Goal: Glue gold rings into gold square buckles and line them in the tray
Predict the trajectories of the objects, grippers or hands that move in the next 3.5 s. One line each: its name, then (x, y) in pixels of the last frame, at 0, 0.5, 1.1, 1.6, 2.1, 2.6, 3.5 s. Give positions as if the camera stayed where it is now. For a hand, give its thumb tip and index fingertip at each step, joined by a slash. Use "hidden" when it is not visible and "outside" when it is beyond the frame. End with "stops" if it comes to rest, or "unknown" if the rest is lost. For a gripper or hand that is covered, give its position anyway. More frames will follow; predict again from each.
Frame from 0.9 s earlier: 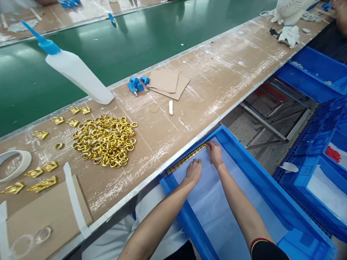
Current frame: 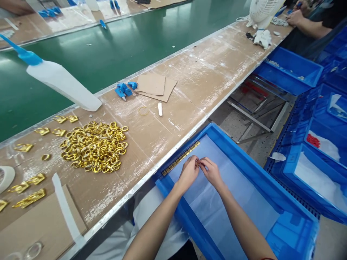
gold square buckle: (198, 163) (203, 140) stops
gold square buckle: (207, 159) (207, 159) (207, 159) (207, 159) (206, 159) (205, 138) (204, 137)
left hand: (194, 167)/(199, 162) (189, 179)/(192, 179) (187, 180)/(192, 181) stops
right hand: (199, 162)/(195, 164) (205, 139)/(202, 139) (202, 140)/(199, 141) (206, 143)/(202, 139) (209, 160)/(206, 159) (205, 142)/(206, 141) (202, 141)/(204, 138)

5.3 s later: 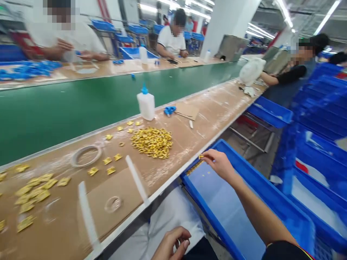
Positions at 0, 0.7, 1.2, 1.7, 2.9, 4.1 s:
gold square buckle: (201, 157) (218, 150) (218, 150) (217, 151) (218, 150) hidden
left hand: (190, 239)/(192, 237) (201, 212)/(203, 217) (196, 212)/(199, 216) (195, 210)/(197, 216) (195, 207)/(196, 213) (157, 255)/(172, 247)
right hand: (200, 158)/(198, 159) (216, 155)/(218, 152) (216, 153)/(217, 151) (216, 152)/(217, 152) (216, 151)/(217, 150) (188, 146)/(186, 145)

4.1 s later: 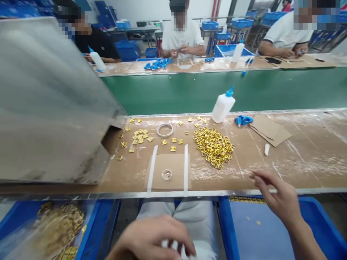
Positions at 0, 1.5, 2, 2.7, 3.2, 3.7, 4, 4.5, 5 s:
gold square buckle: hidden (229, 206) (224, 201) (231, 202) stops
gold square buckle: hidden (178, 215) (200, 214) (220, 223) (239, 227) (228, 203) stops
left hand: (184, 249)/(195, 257) (180, 215)/(175, 215) (202, 216)/(204, 216) (226, 228)/(222, 221) (241, 235)/(235, 221) (213, 218)/(210, 217) (212, 214)/(209, 216) (210, 213)/(209, 216) (208, 214)/(207, 216)
right hand: (255, 176)/(251, 171) (232, 210)/(227, 208) (227, 205)/(222, 200) (240, 224)/(236, 219) (246, 230)/(240, 225) (232, 204)/(225, 202) (232, 207)/(227, 200) (229, 205)/(226, 198) (231, 203)/(227, 198)

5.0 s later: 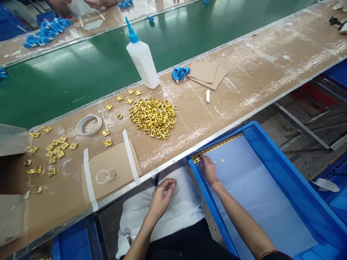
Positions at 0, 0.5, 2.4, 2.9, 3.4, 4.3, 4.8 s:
gold square buckle: hidden hidden (79, 138) (77, 145) (103, 189) (208, 159) (207, 156)
left hand: (174, 184)/(176, 185) outside (81, 143)/(78, 142) (80, 149)/(79, 145) (119, 192)/(119, 184) (181, 196)/(183, 193) (180, 196)/(184, 198)
right hand: (200, 160)/(196, 157) (188, 158)/(185, 155) (206, 160)/(201, 156) (205, 160)/(202, 159) (207, 165)/(206, 162) (210, 157)/(207, 159) (210, 159)/(206, 154)

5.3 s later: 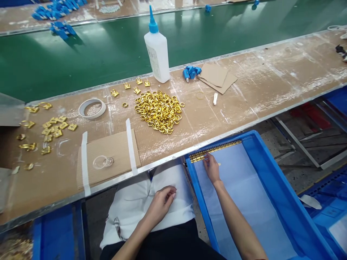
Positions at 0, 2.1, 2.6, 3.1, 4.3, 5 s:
gold square buckle: hidden hidden hidden hidden (89, 220) (98, 182)
left hand: (175, 192)/(177, 195) outside (40, 257)/(36, 257) (44, 245)/(38, 246) (92, 226)/(97, 212) (97, 186)/(103, 174)

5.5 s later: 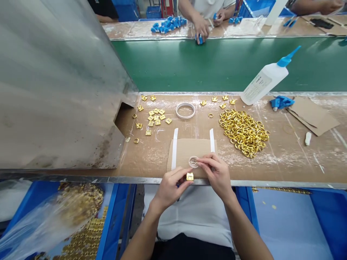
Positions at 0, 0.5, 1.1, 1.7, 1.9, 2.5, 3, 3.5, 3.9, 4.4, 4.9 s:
thin glue applicator stick: (197, 162) (197, 160) (201, 160) (200, 167) (199, 171) (197, 172) stops
right hand: (199, 160)/(194, 161) (200, 158)/(196, 160) (205, 158)/(202, 161) (211, 162)/(208, 164) (208, 168)/(206, 170) (201, 171)/(198, 172) stops

